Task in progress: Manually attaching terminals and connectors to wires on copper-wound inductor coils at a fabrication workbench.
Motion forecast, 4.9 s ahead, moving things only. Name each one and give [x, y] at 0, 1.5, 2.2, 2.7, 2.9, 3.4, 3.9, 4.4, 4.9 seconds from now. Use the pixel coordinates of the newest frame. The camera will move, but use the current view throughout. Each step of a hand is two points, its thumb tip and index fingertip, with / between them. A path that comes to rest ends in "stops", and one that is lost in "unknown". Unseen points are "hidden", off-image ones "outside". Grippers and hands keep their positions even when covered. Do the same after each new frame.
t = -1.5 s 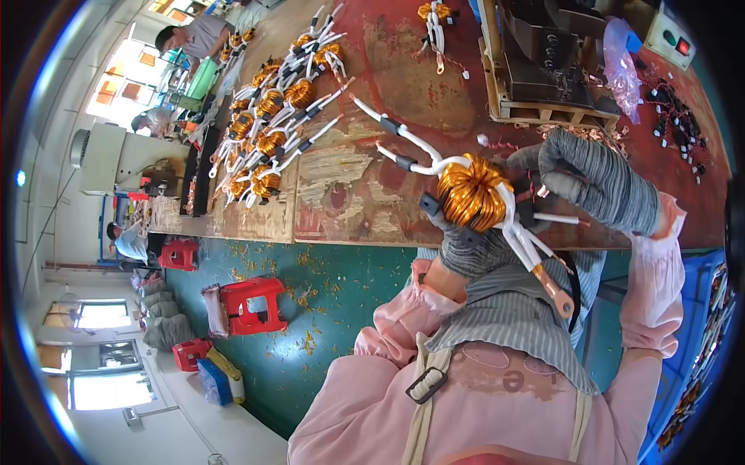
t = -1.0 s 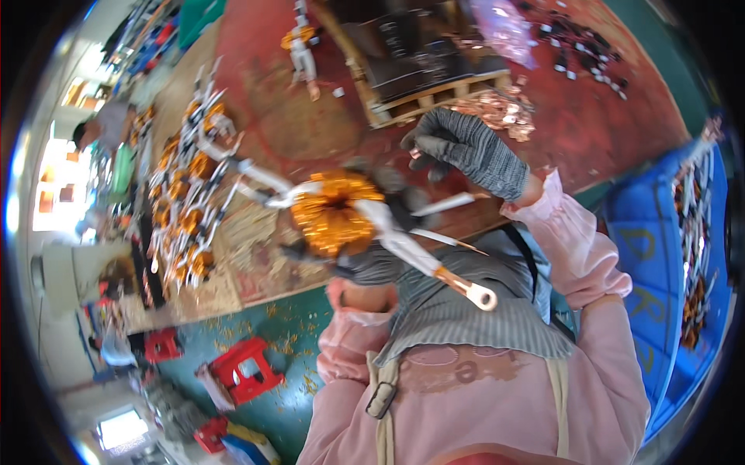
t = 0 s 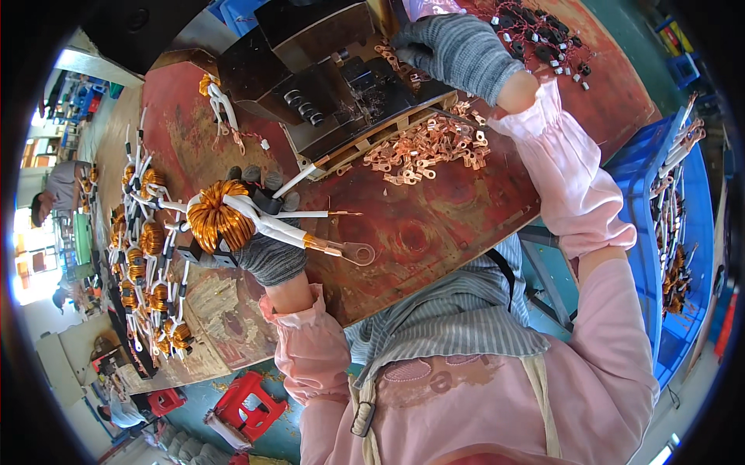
copper-wound inductor coil with white leads: [221, 216] [232, 213] [228, 219] [225, 192] [225, 178] [221, 168] [218, 164] [221, 165] [229, 161]
small copper ring terminal: hidden [355, 165] [349, 168] [352, 140] [357, 120] [355, 98] [354, 93] hidden hidden
left hand: [195, 250]/[227, 177] [209, 248]/[239, 184] [213, 248]/[233, 187] [201, 230]/[229, 161] [186, 228]/[231, 146] [187, 204]/[210, 139] [184, 194]/[204, 134] [179, 219]/[209, 135] [193, 185]/[213, 129]
right hand: [401, 51]/[395, 39] [383, 156]/[363, 152] [378, 159]/[358, 154] [374, 129]/[365, 114] [383, 102]/[371, 92] [373, 83]/[366, 83] [373, 82]/[359, 75] [392, 59]/[392, 51] [413, 45]/[408, 42]

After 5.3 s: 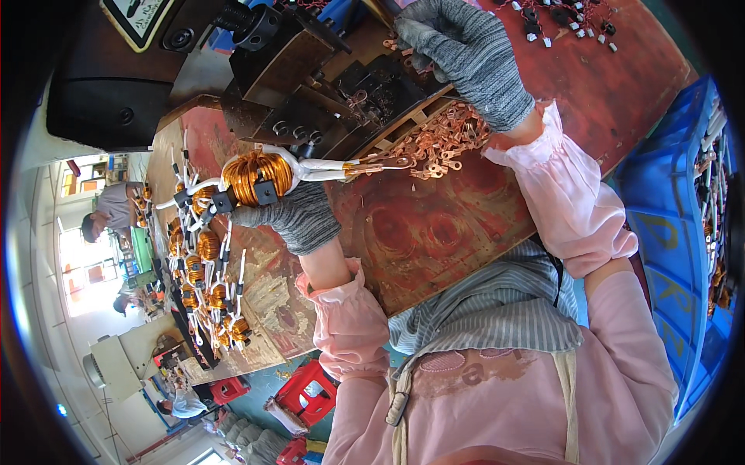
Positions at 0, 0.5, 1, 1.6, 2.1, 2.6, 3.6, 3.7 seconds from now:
copper-wound inductor coil with white leads: [256, 178] [257, 179] [258, 249] [295, 285] [281, 260] [278, 126] [272, 130] [272, 130]
small copper ring terminal: hidden hidden [381, 164] [431, 229] [380, 272] hidden [296, 198] [296, 198]
left hand: [221, 215]/[233, 158] [225, 217]/[237, 159] [237, 281]/[257, 202] [279, 307]/[300, 244] [248, 276]/[282, 235] [281, 143]/[268, 140] [258, 333]/[230, 329] [258, 331]/[229, 328]
right hand: [409, 24]/[407, 23] [417, 22]/[414, 20] [397, 140]/[370, 167] [439, 211]/[401, 240] [400, 270]/[390, 254] [407, 275]/[402, 269] [472, 259]/[478, 210] [472, 258]/[476, 206]

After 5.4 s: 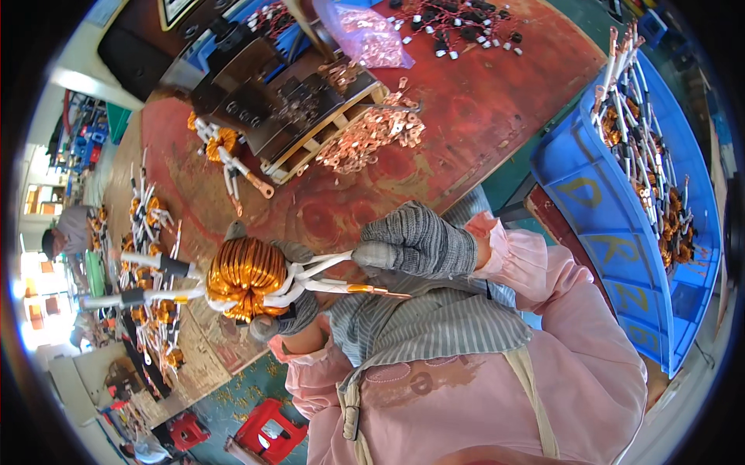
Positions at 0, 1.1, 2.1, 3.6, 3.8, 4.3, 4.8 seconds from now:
copper-wound inductor coil with white leads: [247, 277] [206, 228] [245, 282] [299, 308] [253, 295] [194, 227] [200, 211]
black ring sensor with red twisted wire and white plug: hidden outside [355, 194] [372, 302] [322, 284] [240, 225] [249, 210]
left hand: [249, 328]/[245, 271] [225, 258]/[232, 215] [288, 294]/[258, 241] [308, 350]/[316, 299] [265, 341]/[270, 285] [198, 265]/[201, 214] [207, 250]/[214, 202]
right hand: [381, 276]/[362, 249] outside [382, 199]/[376, 189] [305, 259]/[304, 254] [345, 242]/[343, 253] [356, 98]/[357, 95] [327, 113]/[328, 105]

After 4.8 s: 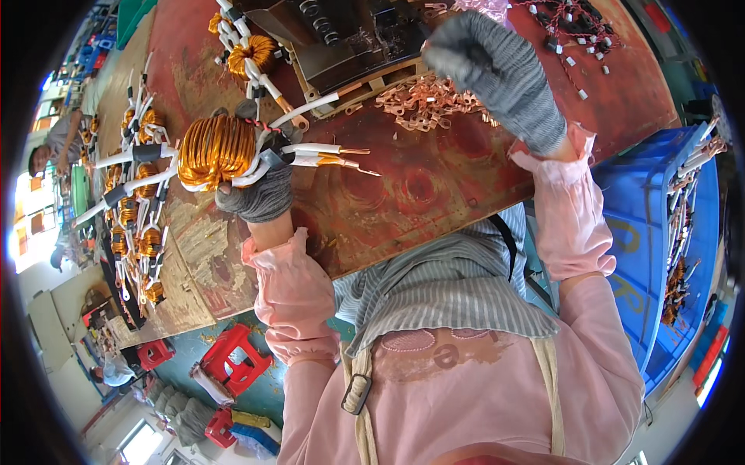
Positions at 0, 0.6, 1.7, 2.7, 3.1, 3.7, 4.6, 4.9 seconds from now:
copper-wound inductor coil with white leads: [218, 152] [225, 155] [226, 97] [224, 95] [228, 98] [239, 129] [223, 122] [225, 124]
black ring sensor with red twisted wire and white plug: [277, 145] [288, 154] [278, 94] [273, 95] [280, 97] [298, 134] [280, 121] [284, 117]
small copper ring terminal: [426, 49] [371, 109] [370, 31] hidden hidden hidden hidden hidden
small copper ring terminal: hidden hidden hidden hidden hidden hidden [435, 30] [426, 73]
left hand: [213, 193]/[231, 128] [224, 207]/[232, 137] [227, 124]/[237, 79] [226, 121]/[236, 79] [229, 130]/[238, 81] [200, 187]/[241, 104] [190, 170]/[221, 110] [192, 176]/[220, 109]
right hand: [437, 59]/[435, 48] [397, 101]/[375, 93] [387, 23]/[379, 22] outside [380, 86]/[392, 45] [381, 125]/[365, 122] [448, 28]/[446, 17] [450, 72]/[428, 59]

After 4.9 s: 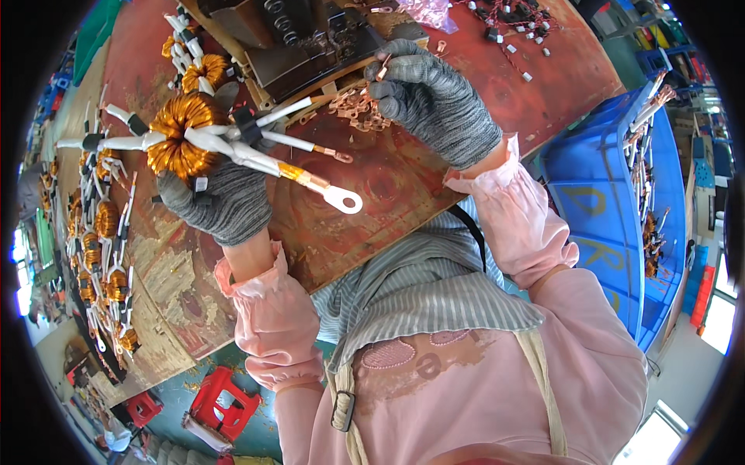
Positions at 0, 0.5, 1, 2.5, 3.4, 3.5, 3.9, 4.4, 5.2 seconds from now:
copper-wound inductor coil with white leads: [187, 136] [185, 138] [187, 135] [200, 88] [208, 85] [208, 84] [201, 91] [199, 206] [167, 102]
black ring sensor with red twisted wire and white plug: [246, 126] [249, 121] [252, 118] [251, 78] hidden hidden hidden [275, 194] hidden
small copper ring terminal: [383, 69] [354, 86] [344, 88] [327, 38] [315, 40] [315, 41] hidden hidden hidden
left hand: [156, 192]/[182, 121] [164, 192]/[184, 117] [168, 183]/[182, 119] [179, 130]/[195, 79] [183, 125]/[195, 79] [183, 122]/[197, 78] [177, 129]/[193, 88] [198, 251]/[214, 168] [183, 112]/[158, 107]
right hand: [406, 64]/[384, 56] [383, 89]/[355, 89] [380, 90]/[360, 86] [344, 28]/[335, 27] [350, 17]/[348, 13] outside outside [362, 176]/[360, 185] [366, 212]/[364, 207]

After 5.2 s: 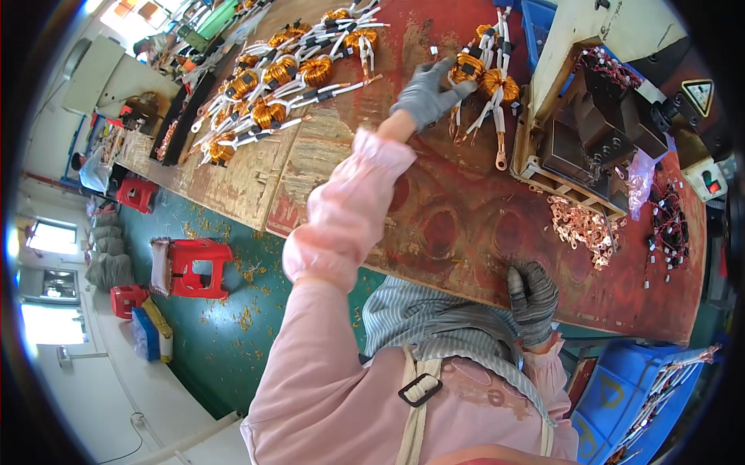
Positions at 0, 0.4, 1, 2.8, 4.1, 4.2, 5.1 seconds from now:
copper-wound inductor coil with white leads: [361, 41] [372, 40] [413, 49] [427, 144] [483, 160] [482, 160] [475, 162]
black ring sensor with red twisted wire and white plug: hidden hidden hidden hidden [557, 241] [556, 240] [572, 233]
left hand: [471, 91]/[448, 62] [372, 42]/[356, 37] [396, 86]/[394, 78] [395, 186]/[435, 137] [481, 197]/[504, 167] [483, 196]/[505, 164] [479, 192]/[495, 165]
right hand: [514, 275]/[517, 271] [513, 276]/[517, 269] [510, 279]/[514, 268] [646, 256]/[650, 256] [558, 260]/[571, 259] [556, 260]/[568, 258] [569, 248]/[582, 242]

